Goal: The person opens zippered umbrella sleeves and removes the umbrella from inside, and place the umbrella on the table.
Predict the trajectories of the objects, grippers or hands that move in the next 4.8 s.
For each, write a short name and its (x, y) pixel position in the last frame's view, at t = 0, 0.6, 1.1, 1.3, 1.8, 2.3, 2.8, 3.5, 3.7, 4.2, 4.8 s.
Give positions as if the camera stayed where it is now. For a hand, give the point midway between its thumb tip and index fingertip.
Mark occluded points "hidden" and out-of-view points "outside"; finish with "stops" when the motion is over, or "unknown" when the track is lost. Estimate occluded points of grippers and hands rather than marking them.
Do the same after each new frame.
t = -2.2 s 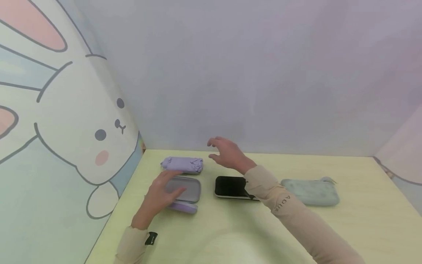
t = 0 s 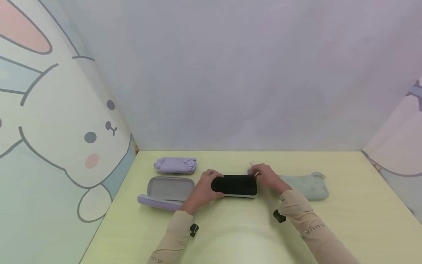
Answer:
right hand: (257, 177) (252, 177) (253, 178) (254, 179) (255, 179) (257, 180) (263, 184) (264, 186) (265, 187) stops

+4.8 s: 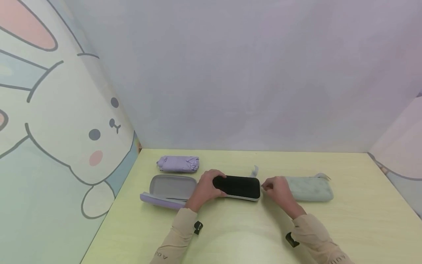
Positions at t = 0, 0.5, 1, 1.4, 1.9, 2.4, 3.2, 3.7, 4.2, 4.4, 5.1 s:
right hand: (269, 190) (268, 192) (268, 192) (268, 193) (267, 194) (268, 196) (267, 198) (268, 199) (269, 202) (268, 203) (267, 206)

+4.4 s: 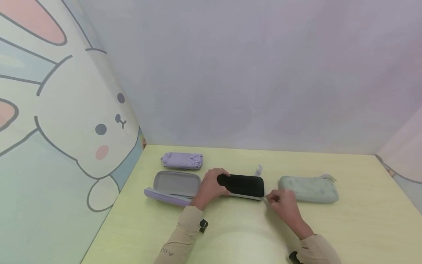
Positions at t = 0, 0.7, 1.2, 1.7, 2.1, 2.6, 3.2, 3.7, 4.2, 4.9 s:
right hand: (272, 202) (271, 205) (269, 207) (267, 208) (266, 209) (263, 208) (259, 207) (258, 207) (254, 207) (248, 207)

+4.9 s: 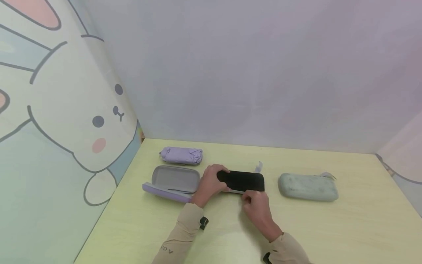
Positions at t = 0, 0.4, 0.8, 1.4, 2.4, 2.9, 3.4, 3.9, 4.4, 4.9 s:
left hand: (230, 182) (230, 182) (230, 182) (231, 183) (234, 187) (234, 187) (234, 187) (236, 188) stops
right hand: (248, 204) (245, 204) (243, 204) (244, 203) (248, 194) (248, 194) (249, 194) (250, 195) stops

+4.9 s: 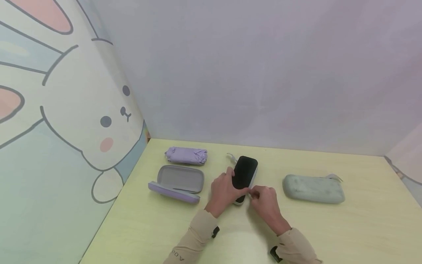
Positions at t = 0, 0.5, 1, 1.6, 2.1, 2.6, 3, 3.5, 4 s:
right hand: (255, 198) (255, 201) (256, 204) (257, 208) (256, 208) (256, 208) (259, 208) (261, 209) (262, 212)

